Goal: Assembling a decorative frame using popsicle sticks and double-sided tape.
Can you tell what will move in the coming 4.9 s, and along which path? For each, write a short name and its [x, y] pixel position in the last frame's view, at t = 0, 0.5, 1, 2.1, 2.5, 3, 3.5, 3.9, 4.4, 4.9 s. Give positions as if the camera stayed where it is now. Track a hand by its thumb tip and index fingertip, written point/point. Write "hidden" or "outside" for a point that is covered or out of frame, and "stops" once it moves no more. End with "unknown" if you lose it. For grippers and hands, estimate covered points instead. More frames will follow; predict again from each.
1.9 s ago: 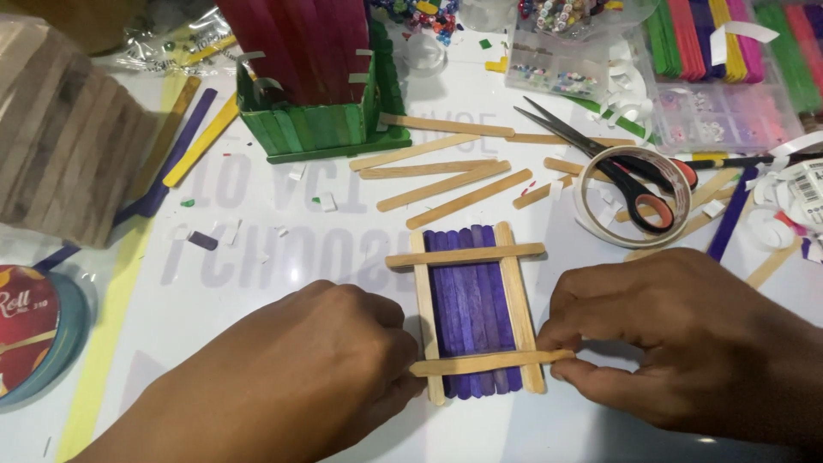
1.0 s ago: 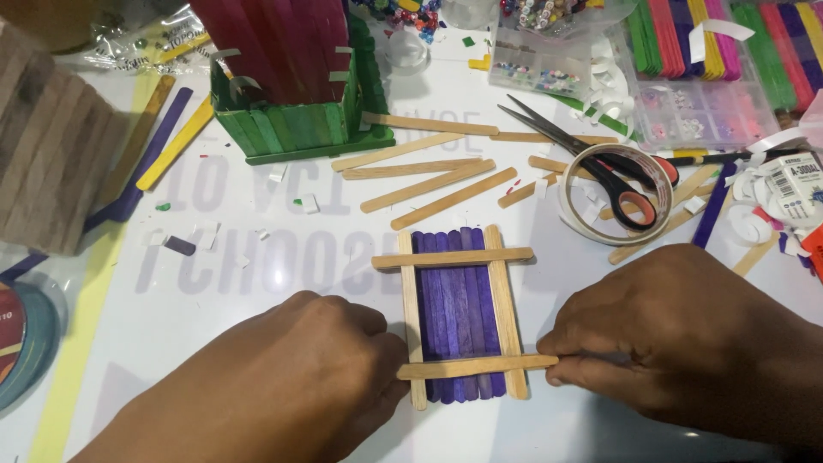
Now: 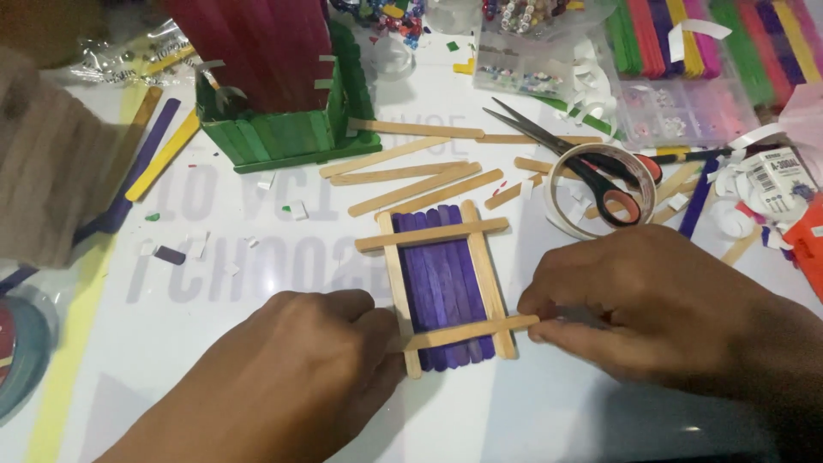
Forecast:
purple and plain wood popsicle stick frame: [442, 286] [442, 274] [440, 275] [447, 274] [444, 273] [458, 235] [455, 171] stops
left hand: [404, 357]/[368, 368] [405, 352]/[375, 365] [396, 346]/[365, 368] [331, 345]/[356, 325] [404, 353]/[370, 355] [399, 294]/[368, 310] [400, 268]/[375, 247] [393, 257]/[371, 237] [383, 256]/[372, 247] [398, 254]/[373, 253]
right hand: [538, 331]/[528, 331] [538, 299]/[516, 305] [529, 299]/[515, 306] [528, 320]/[526, 312] [533, 320]/[528, 305] [549, 300]/[551, 305] [543, 224]/[549, 230] [532, 223]/[551, 243] [531, 233]/[552, 223] [543, 220]/[556, 222]

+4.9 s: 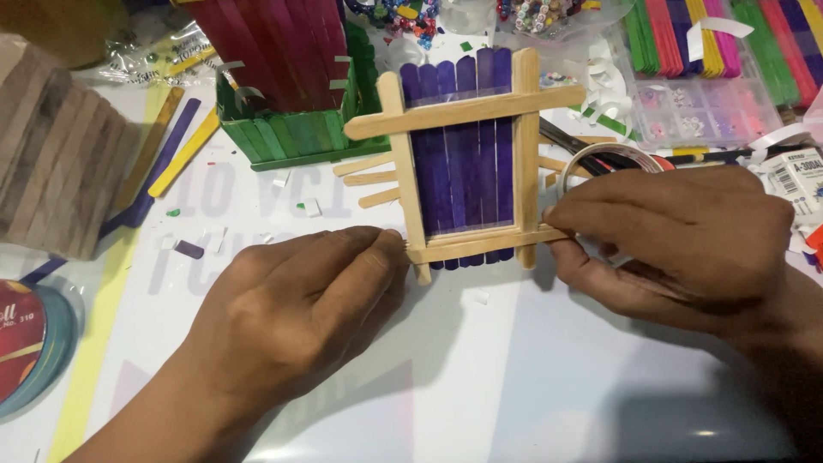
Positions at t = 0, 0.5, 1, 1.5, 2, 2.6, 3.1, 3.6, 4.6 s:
purple and plain wood popsicle stick frame: [464, 170] [453, 221] [443, 238] [447, 222] [449, 206] [458, 265] [494, 229] [455, 183] [472, 181]
left hand: [405, 254]/[380, 252] [408, 249]/[426, 194] [384, 187]/[413, 234] [396, 205]/[412, 223] [407, 237]/[412, 212] [408, 276]/[416, 225] [427, 334]/[421, 292] [438, 311]/[415, 287] [407, 273]/[413, 251]
right hand: [551, 222]/[564, 224] [567, 283]/[565, 286] [535, 281]/[533, 238] [542, 271]/[543, 234] [591, 246]/[534, 240] [584, 273]/[546, 249] [571, 243]/[569, 234] [572, 201]/[559, 161] [594, 216]/[585, 182]

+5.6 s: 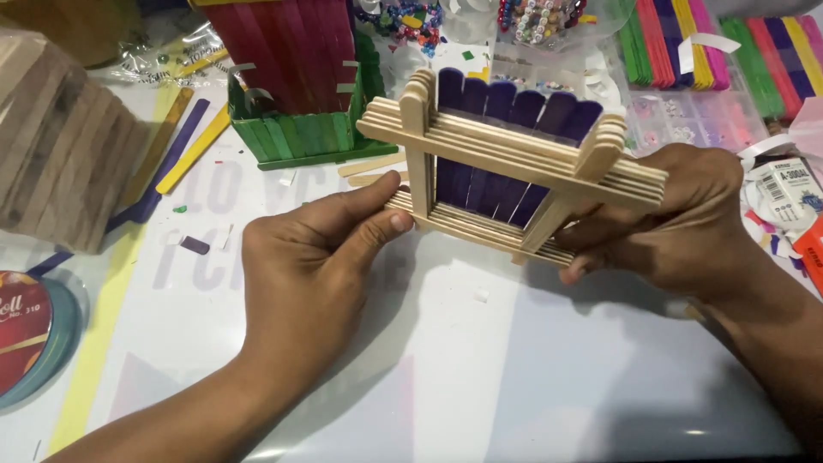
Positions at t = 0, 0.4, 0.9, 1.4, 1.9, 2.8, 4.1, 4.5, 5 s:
purple and plain wood popsicle stick frame: [502, 167] [519, 168] [494, 145] [509, 172] [486, 178] [491, 186] [478, 191] [525, 232] [479, 215]
left hand: [400, 217]/[390, 182] [405, 223]/[397, 191] [439, 249]/[434, 240] [462, 282]/[444, 234] [472, 270]/[459, 282] [487, 274]/[492, 252] [476, 279]/[424, 319] [339, 202]/[415, 267] [452, 247]/[460, 213]
right hand: [561, 280]/[570, 230] [568, 233]/[590, 219] [582, 199]/[584, 177] [554, 252]/[548, 221] [541, 267]/[520, 244] [532, 262]/[519, 236] [551, 241]/[552, 260] [622, 240]/[601, 256] [556, 257]/[525, 222]

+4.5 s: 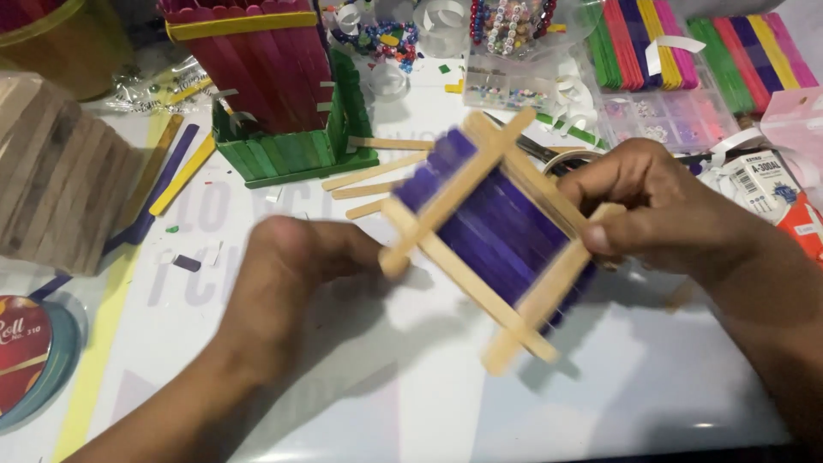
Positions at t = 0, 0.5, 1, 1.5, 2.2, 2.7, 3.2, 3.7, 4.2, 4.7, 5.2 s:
purple and plain wood popsicle stick frame: [495, 238] [451, 224] [462, 232] [460, 258] [464, 284] [467, 285] [465, 274] [460, 255] [459, 215] [461, 195] [463, 197]
left hand: [311, 219]/[395, 277] [425, 255]/[435, 222] [420, 248]/[424, 240] [418, 254]/[431, 227] [415, 241]/[404, 281] [422, 256]/[419, 273] [420, 259]/[437, 248] [410, 236]/[435, 215] [430, 269]/[364, 286] [429, 276]/[428, 228] [435, 305]/[442, 236]
right hand: [584, 242]/[568, 258] [524, 261]/[496, 228] [528, 251]/[510, 230] [542, 244]/[514, 221] [526, 241]/[509, 217] [527, 249]/[500, 229] [522, 247]/[493, 221] [519, 291]/[497, 255] [520, 260]/[498, 215] [526, 244]/[507, 206] [535, 241]/[514, 196]

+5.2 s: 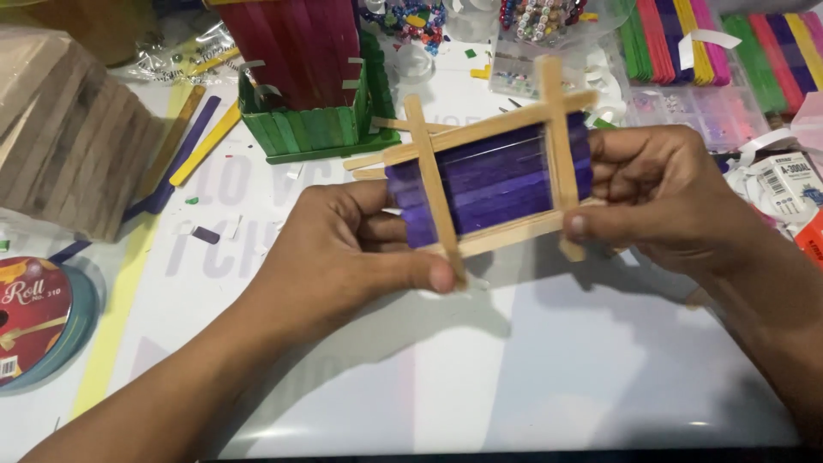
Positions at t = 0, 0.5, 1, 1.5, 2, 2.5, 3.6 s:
purple and plain wood popsicle stick frame: [494, 180] [457, 299] [459, 308] stops
red and green popsicle stick holder: [302, 77] [302, 77] [302, 77] [302, 77] [302, 77] [302, 77] [273, 46]
left hand: [466, 285]/[470, 219] [435, 228]/[435, 204] [445, 277]/[437, 251] [445, 252]/[422, 271] [440, 266]/[423, 249] [449, 259]/[427, 264] [278, 156]/[258, 130]
right hand: [563, 230]/[543, 183] [518, 257]/[496, 209] [506, 263]/[499, 247] [500, 252]/[496, 249] [503, 256]/[497, 246] stops

